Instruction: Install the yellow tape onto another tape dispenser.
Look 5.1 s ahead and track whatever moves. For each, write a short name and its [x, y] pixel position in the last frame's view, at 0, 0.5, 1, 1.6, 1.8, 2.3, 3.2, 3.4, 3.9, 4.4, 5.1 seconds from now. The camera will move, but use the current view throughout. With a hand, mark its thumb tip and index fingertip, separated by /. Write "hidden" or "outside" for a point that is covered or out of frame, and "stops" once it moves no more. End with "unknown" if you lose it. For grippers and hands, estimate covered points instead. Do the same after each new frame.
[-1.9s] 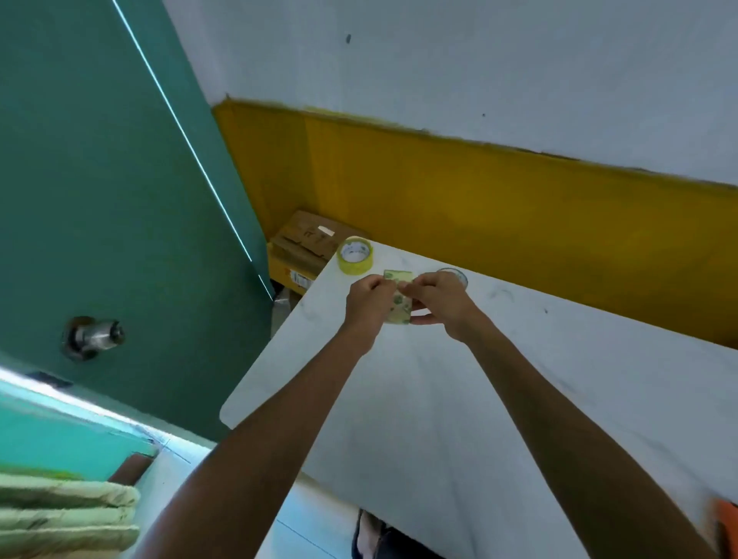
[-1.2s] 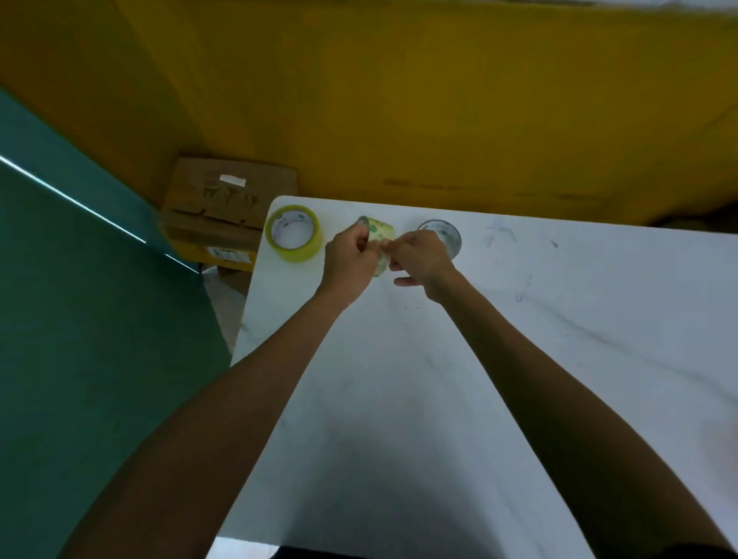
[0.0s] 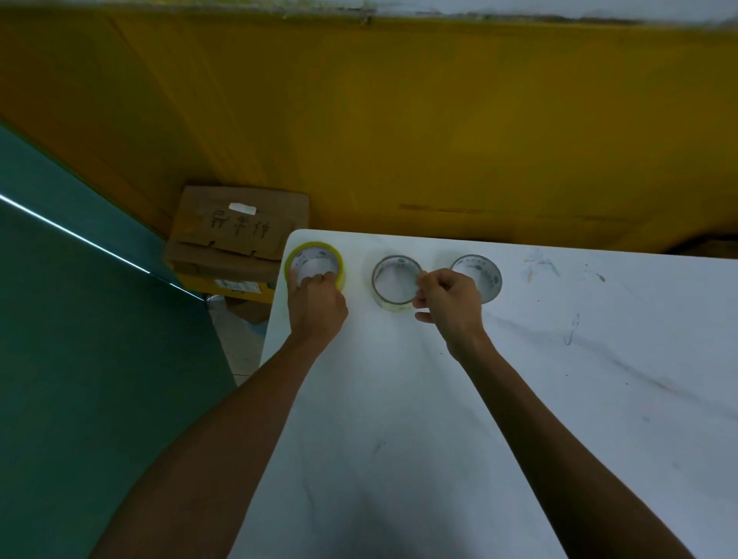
yellow tape roll: [314, 266] [351, 249] [399, 283] outside outside outside outside outside outside outside outside
left hand: [332, 297]/[327, 291] [359, 254]/[368, 250] [414, 300]/[420, 279] outside outside unknown
right hand: [426, 275]/[417, 282] [393, 219]/[390, 227] [412, 239]/[419, 218] outside outside outside outside outside outside outside outside

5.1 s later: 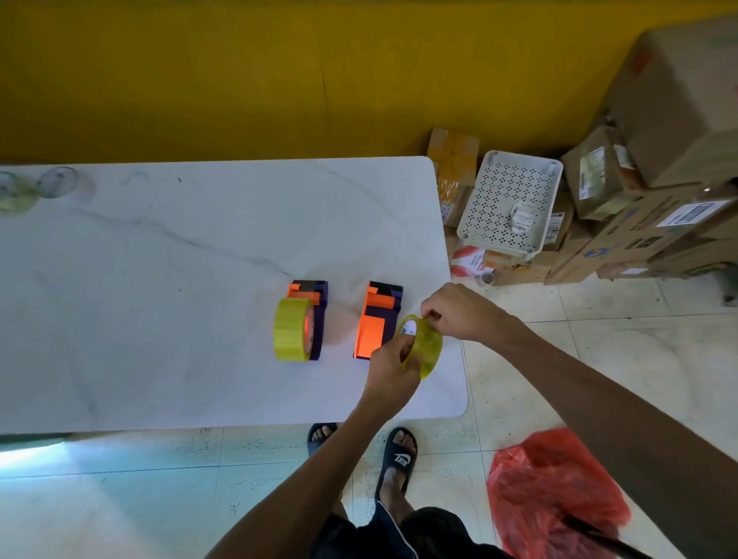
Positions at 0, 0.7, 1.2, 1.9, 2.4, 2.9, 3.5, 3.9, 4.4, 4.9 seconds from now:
yellow tape roll: [420, 345] [424, 326] [412, 322] [414, 330] [412, 331] [409, 337] [420, 331] [415, 335] [423, 336] [403, 343]
left hand: [411, 356]/[415, 360] [416, 343]/[422, 336] [407, 348]/[414, 344] [414, 334]/[422, 335] [413, 338]/[410, 347] [415, 346]/[416, 350] [417, 340]/[417, 343] [406, 340]/[407, 345] [415, 337]/[419, 340] [360, 323]/[359, 306]
right hand: [438, 317]/[440, 327] [441, 276]/[444, 282] [437, 307]/[438, 309] [417, 324]/[417, 310] [430, 313]/[441, 324] [436, 325]/[446, 328] [450, 313]/[460, 312] [423, 311]/[424, 304] [435, 281]/[439, 298] [420, 294]/[421, 308]

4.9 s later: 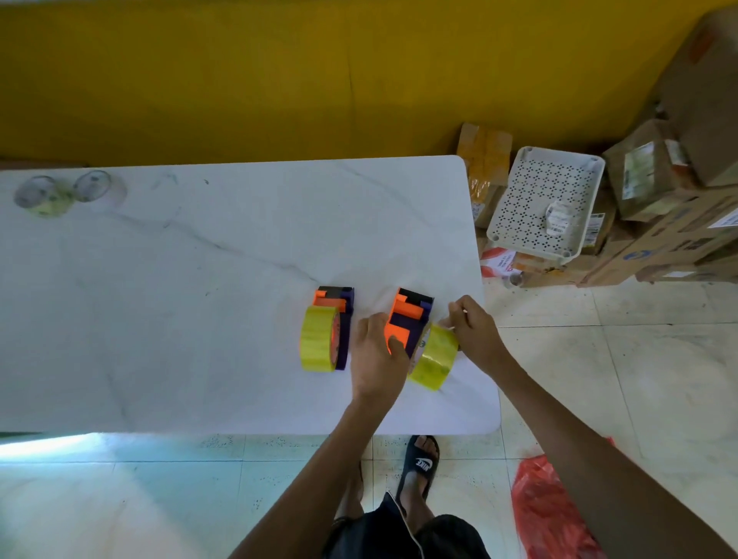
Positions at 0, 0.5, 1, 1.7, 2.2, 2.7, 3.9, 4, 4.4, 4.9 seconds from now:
yellow tape roll: [434, 356] [436, 349] [423, 347] [417, 347] [417, 347] [418, 349] [411, 363] [410, 362] [409, 375] [408, 376]
orange and blue tape dispenser: [405, 324] [411, 331] [406, 329] [415, 332] [415, 332] [414, 332] [416, 337] [417, 336] [423, 344] [424, 344]
left hand: [389, 336]/[388, 317] [395, 312]/[399, 326] [383, 314]/[389, 332] [415, 336]/[412, 344] [413, 330]/[407, 341] [412, 329]/[406, 342] [409, 326]/[412, 341] [409, 326]/[411, 343] [422, 324]/[419, 337] [414, 326]/[413, 345]
right hand: [453, 305]/[454, 320] [453, 293]/[455, 308] [439, 293]/[438, 306] [419, 293]/[427, 307] [411, 302]/[420, 305] [410, 296]/[428, 309] [422, 301]/[420, 309] [424, 293]/[418, 300] [421, 313]/[424, 311] [421, 319]/[423, 319]

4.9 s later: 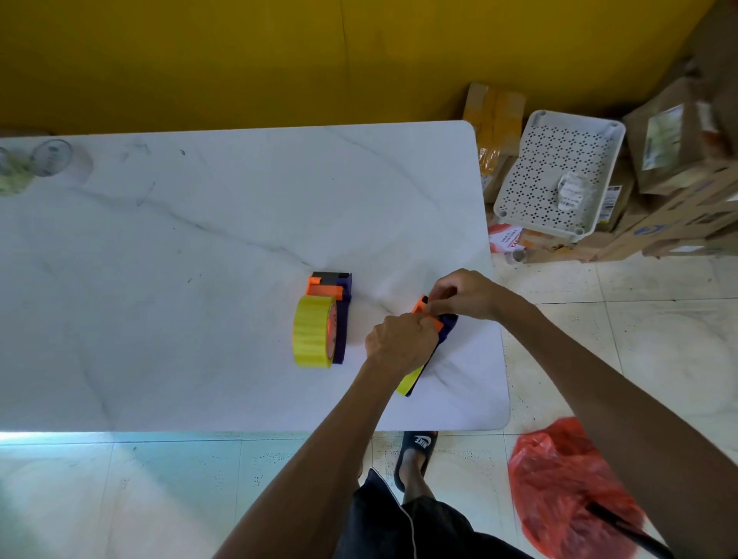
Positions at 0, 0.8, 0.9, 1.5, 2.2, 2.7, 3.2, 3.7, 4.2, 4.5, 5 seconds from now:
yellow tape roll: [412, 371] [408, 376] [407, 376] [405, 343] [397, 343] [398, 341] [403, 344] [421, 345] [420, 327] [412, 313] [399, 307]
orange and blue tape dispenser: [429, 335] [429, 334] [428, 334] [423, 334] [413, 335] [412, 331] [412, 332] [426, 326] [425, 313] [418, 294] [404, 296]
left hand: [418, 317]/[417, 337] [419, 321]/[413, 319] [420, 322]/[412, 318] [420, 323]/[393, 308] [418, 328]/[390, 338] [410, 321]/[389, 327] [387, 306]/[386, 319] [402, 298]/[405, 310] [417, 295]/[397, 296] [405, 279]/[384, 278] [394, 277]/[369, 281]
right hand: [426, 308]/[428, 307] [439, 306]/[449, 309] [439, 301]/[449, 305] [471, 295]/[470, 302] [473, 286]/[475, 285] [473, 257]/[469, 263] [464, 306]/[438, 291] [453, 275]/[448, 272] [459, 257]/[452, 252] [440, 293]/[427, 286] [412, 321]/[401, 308]

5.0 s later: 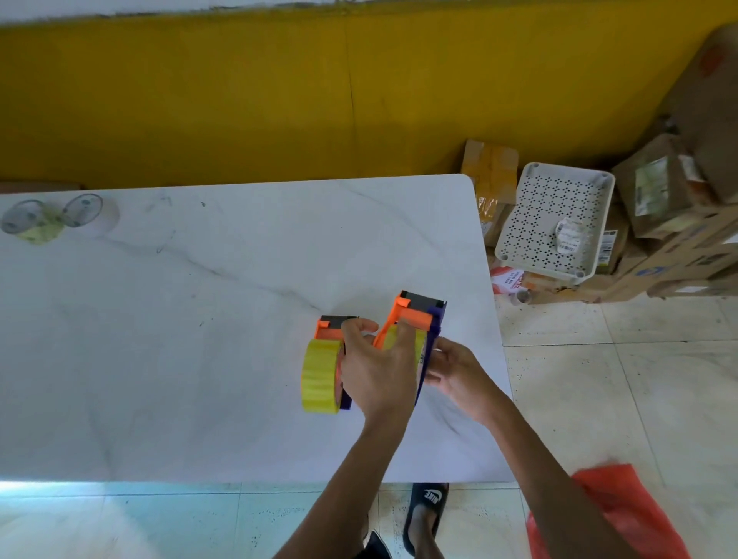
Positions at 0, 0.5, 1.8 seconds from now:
yellow tape roll: [406, 352] [402, 384] [408, 382]
orange and blue tape dispenser: [411, 340] [404, 370] [407, 366]
left hand: [401, 322]/[377, 326] [393, 363]/[378, 373] [394, 351]/[388, 369]
right hand: [419, 365]/[407, 352] [421, 388]/[420, 406] [423, 366]/[420, 392]

